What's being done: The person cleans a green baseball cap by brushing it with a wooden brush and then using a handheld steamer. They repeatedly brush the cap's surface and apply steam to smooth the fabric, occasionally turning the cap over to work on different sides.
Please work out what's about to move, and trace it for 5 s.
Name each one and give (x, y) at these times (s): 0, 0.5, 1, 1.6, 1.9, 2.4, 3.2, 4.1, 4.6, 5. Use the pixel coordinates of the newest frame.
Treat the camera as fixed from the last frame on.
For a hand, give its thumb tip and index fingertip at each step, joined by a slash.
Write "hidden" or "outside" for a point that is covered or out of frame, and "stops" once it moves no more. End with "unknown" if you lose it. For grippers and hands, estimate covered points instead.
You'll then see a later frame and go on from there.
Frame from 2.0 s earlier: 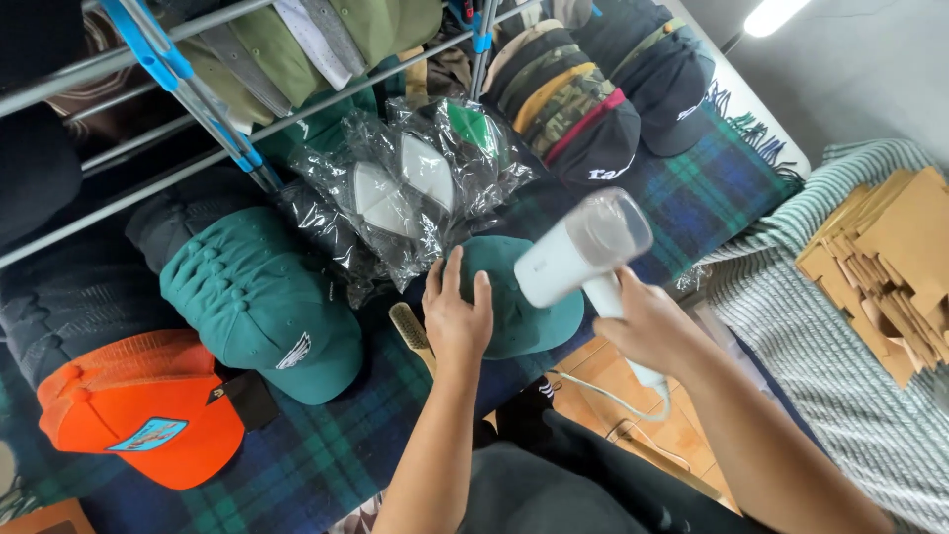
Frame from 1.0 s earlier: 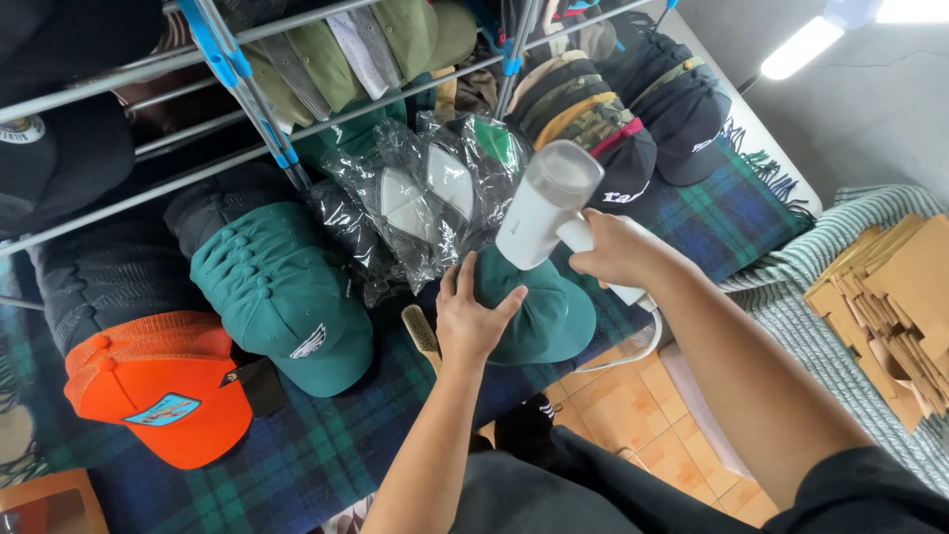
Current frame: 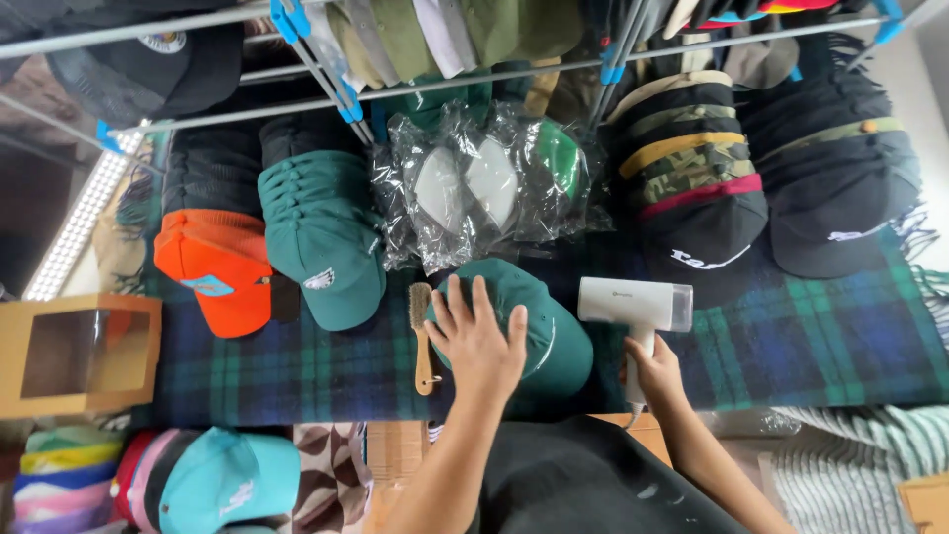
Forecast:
wooden brush: (421, 337) (421, 337) (421, 337) (421, 337) (419, 322) (407, 294) (476, 312) (439, 342) (387, 285) (392, 292)
green baseball cap with white logo: (522, 326) (527, 331) (511, 339) (497, 340) (498, 336) (493, 337) (506, 340) (502, 334) (493, 340) (512, 342)
left hand: (521, 308)/(478, 282) (518, 302)/(482, 278) (527, 317)/(511, 277) (472, 264)/(479, 254) (443, 357)/(408, 323) (405, 342)/(404, 308) (445, 322)/(468, 303) (423, 374)/(431, 343) (399, 326)/(393, 292) (399, 344)/(394, 290)
right hand: (624, 339)/(628, 347) (607, 356)/(612, 360) (551, 389)/(554, 382) (539, 400)/(537, 407) (581, 348)/(577, 335) (468, 365)/(507, 272) (476, 364)/(566, 311) (473, 365)/(567, 309) (493, 331)/(514, 285) (496, 284)/(511, 258)

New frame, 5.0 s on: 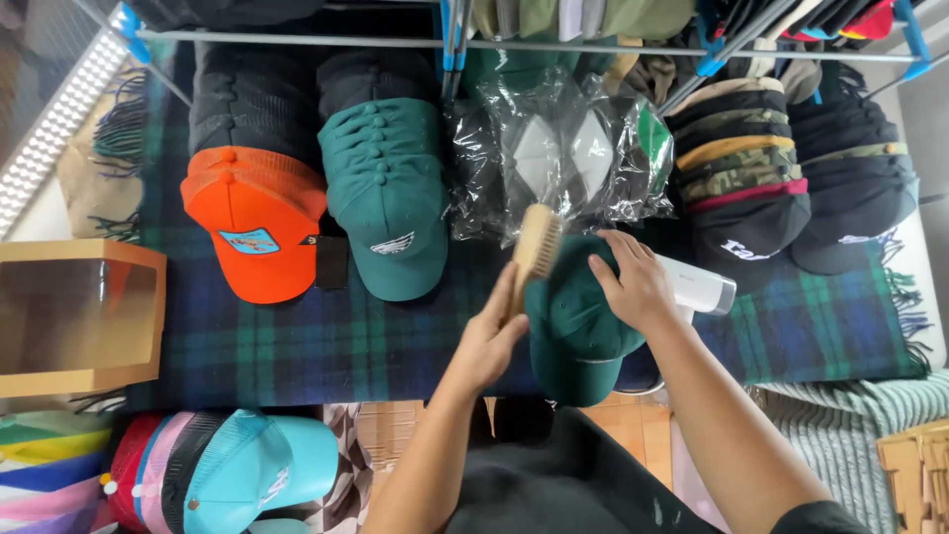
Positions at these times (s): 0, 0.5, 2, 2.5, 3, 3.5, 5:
wooden brush: (528, 260) (519, 255) (521, 293) (563, 382) (614, 399) (661, 347) (656, 313)
green baseball cap with white logo: (581, 317) (582, 312) (574, 311) (574, 312) (568, 309) (569, 304) (534, 304)
left hand: (525, 315)/(514, 258) (515, 280)/(509, 252) (521, 329)/(502, 297) (582, 411)/(552, 393) (608, 434)/(605, 426) (639, 375)/(650, 354) (627, 357)/(642, 330)
right hand: (594, 258)/(603, 234) (595, 254)/(604, 230) (587, 282)/(568, 259) (578, 279)/(558, 262) (582, 278)/(562, 261) (614, 281)/(595, 269) (608, 352)/(607, 354)

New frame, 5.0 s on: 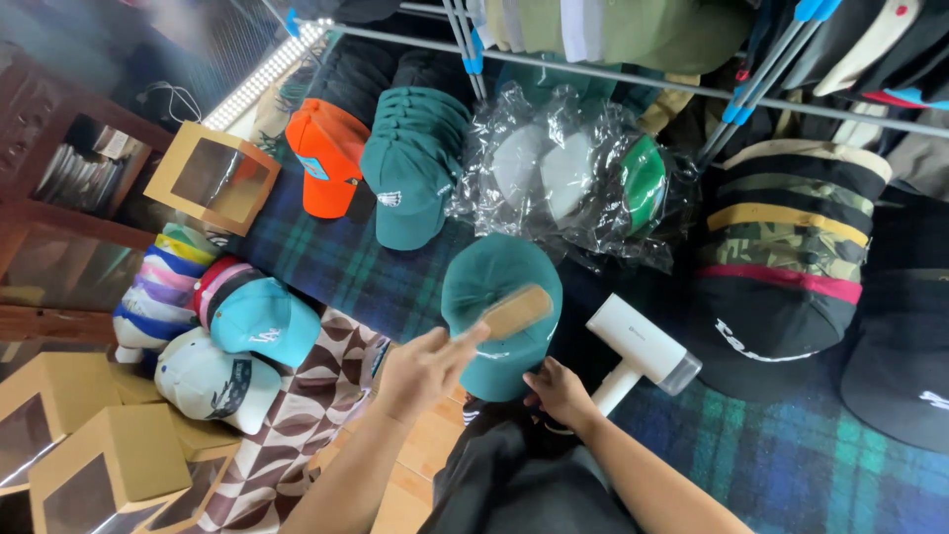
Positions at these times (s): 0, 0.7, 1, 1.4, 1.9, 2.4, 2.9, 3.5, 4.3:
wooden brush: (501, 320) (535, 244) (427, 253) (424, 298) (444, 283) (439, 291) stops
green baseball cap with white logo: (500, 309) (513, 330) (527, 328) (534, 331) (526, 328) (491, 313) (568, 344) (595, 399) (511, 352)
left hand: (464, 348)/(483, 330) (536, 248)/(501, 247) (391, 263)/(414, 253) (402, 314)/(404, 318) (426, 304)/(430, 289) (432, 299)/(444, 268) (484, 387)/(479, 301) (530, 455)/(562, 407) (471, 332)/(475, 287)
right hand: (524, 373)/(531, 379) (530, 384)/(528, 379) (535, 382)/(535, 380) (549, 380)/(554, 361) (549, 386)/(553, 373) (533, 374)/(532, 344) (630, 360)/(622, 338) (653, 376)/(640, 346) (565, 352)/(565, 332)

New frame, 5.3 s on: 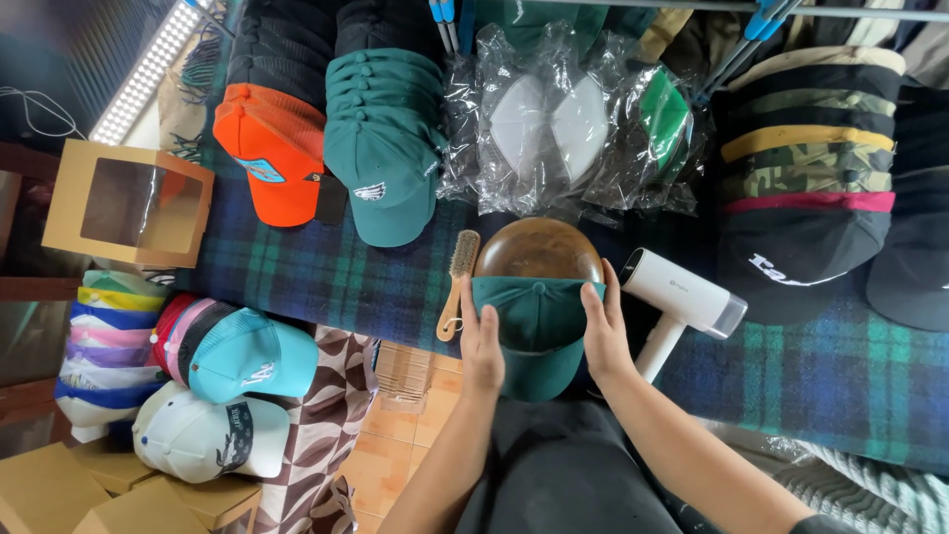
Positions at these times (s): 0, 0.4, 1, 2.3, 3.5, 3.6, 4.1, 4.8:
green baseball cap with white logo: (535, 329) (530, 324) (539, 361) (576, 368) (272, 203) (267, 186) (280, 177) (272, 174)
left hand: (486, 306)/(463, 278) (473, 269)/(481, 243) (476, 327)/(490, 321) (470, 333)/(523, 317) (241, 227)/(238, 211) (237, 211)/(233, 198) (266, 207)/(257, 195) (276, 221)/(277, 207)
right hand: (594, 284)/(611, 258) (601, 277)/(607, 261) (625, 325)/(595, 318) (655, 315)/(621, 326) (319, 175)/(320, 186) (300, 173)/(306, 181) (279, 180)/(325, 181) (369, 220)/(371, 220)

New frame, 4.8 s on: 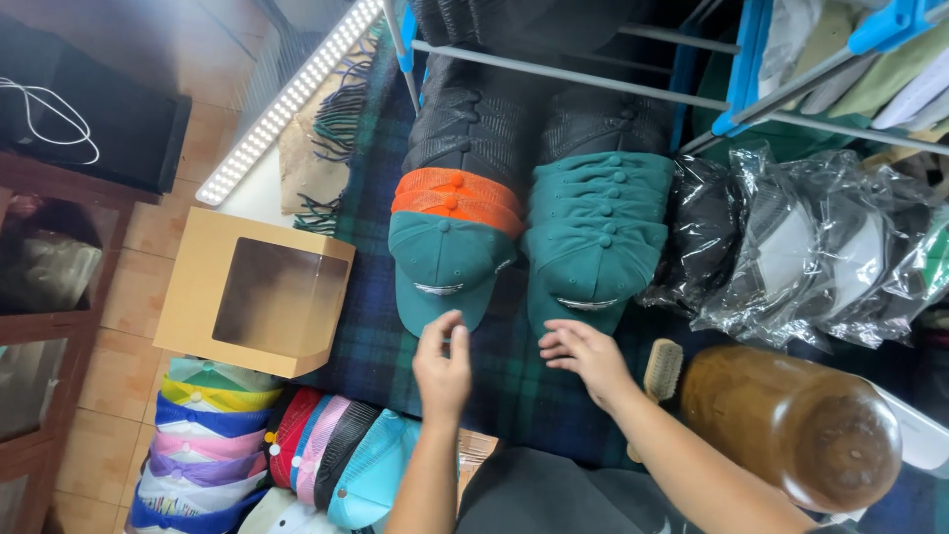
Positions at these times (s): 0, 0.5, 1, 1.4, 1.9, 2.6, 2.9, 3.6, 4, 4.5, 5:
wooden brush: (657, 386) (657, 386) (657, 386) (657, 386) (657, 386) (657, 386) (657, 386) (657, 386) (654, 393) (660, 377) (705, 378)
green baseball cap with white logo: (590, 282) (582, 283) (660, 409) outside (850, 497) (816, 462) (835, 476) (816, 468) (809, 468) stops
left hand: (458, 329)/(458, 313) (558, 320)/(517, 288) (618, 447)/(570, 361) outside/(768, 455) (798, 526)/(720, 462) (767, 502)/(698, 450) (787, 504)/(696, 444) (772, 505)/(686, 444) (653, 435)/(630, 400) (650, 419)/(644, 388) (680, 415)/(691, 378)
right hand: (561, 330)/(549, 324) (599, 317)/(624, 305) (695, 429)/(683, 435) (827, 443)/(802, 418) (876, 392)/(855, 382) (853, 348)/(830, 337) (831, 413)/(809, 373) (827, 391)/(799, 355) (835, 398)/(830, 367) (855, 407)/(850, 374) (853, 409)/(851, 375)

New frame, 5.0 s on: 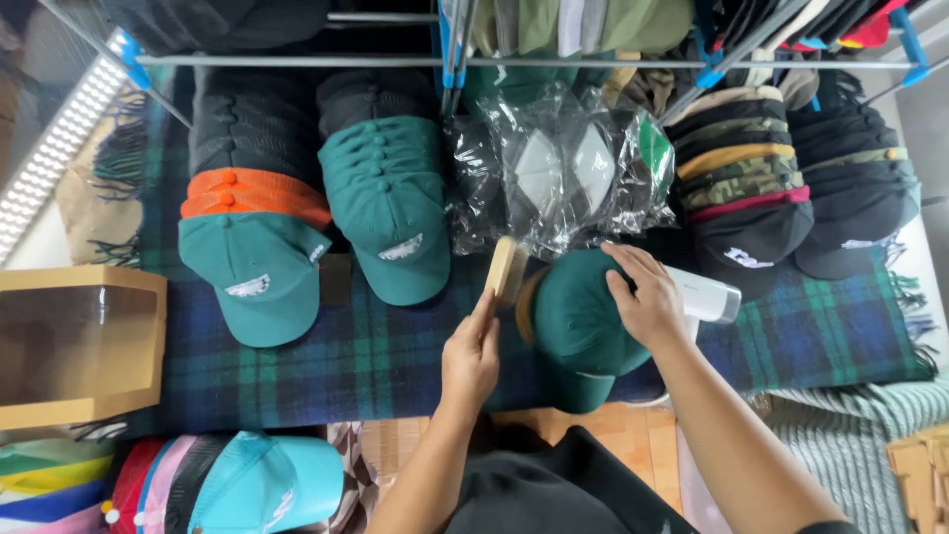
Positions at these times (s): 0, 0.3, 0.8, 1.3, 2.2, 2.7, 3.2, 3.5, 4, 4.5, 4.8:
wooden brush: (500, 285) (520, 271) (567, 268) (608, 291) (537, 280) (519, 307) (509, 317) (512, 321) (504, 339) (538, 356) (531, 370)
green baseball cap with white logo: (586, 325) (587, 326) (611, 329) (607, 329) (597, 329) (587, 323) (594, 324) (599, 327) (602, 326) (593, 333) (590, 333)
left hand: (493, 325)/(491, 290) (510, 305)/(514, 276) (553, 301)/(548, 297) (580, 335)/(580, 317) (538, 314)/(509, 283) (526, 334)/(504, 312) (535, 342)/(523, 342) (533, 341)/(526, 347) (507, 376)/(488, 351) (546, 385)/(522, 358) (540, 396)/(517, 372)
right hand: (613, 272)/(605, 246) (608, 273)/(604, 248) (658, 271)/(644, 241) (650, 269)/(628, 246) (626, 268)/(614, 242) (603, 268)/(598, 241) (642, 286)/(638, 255) (634, 285)/(636, 255) (664, 259)/(645, 235) (590, 287)/(577, 256) (593, 285)/(578, 254)

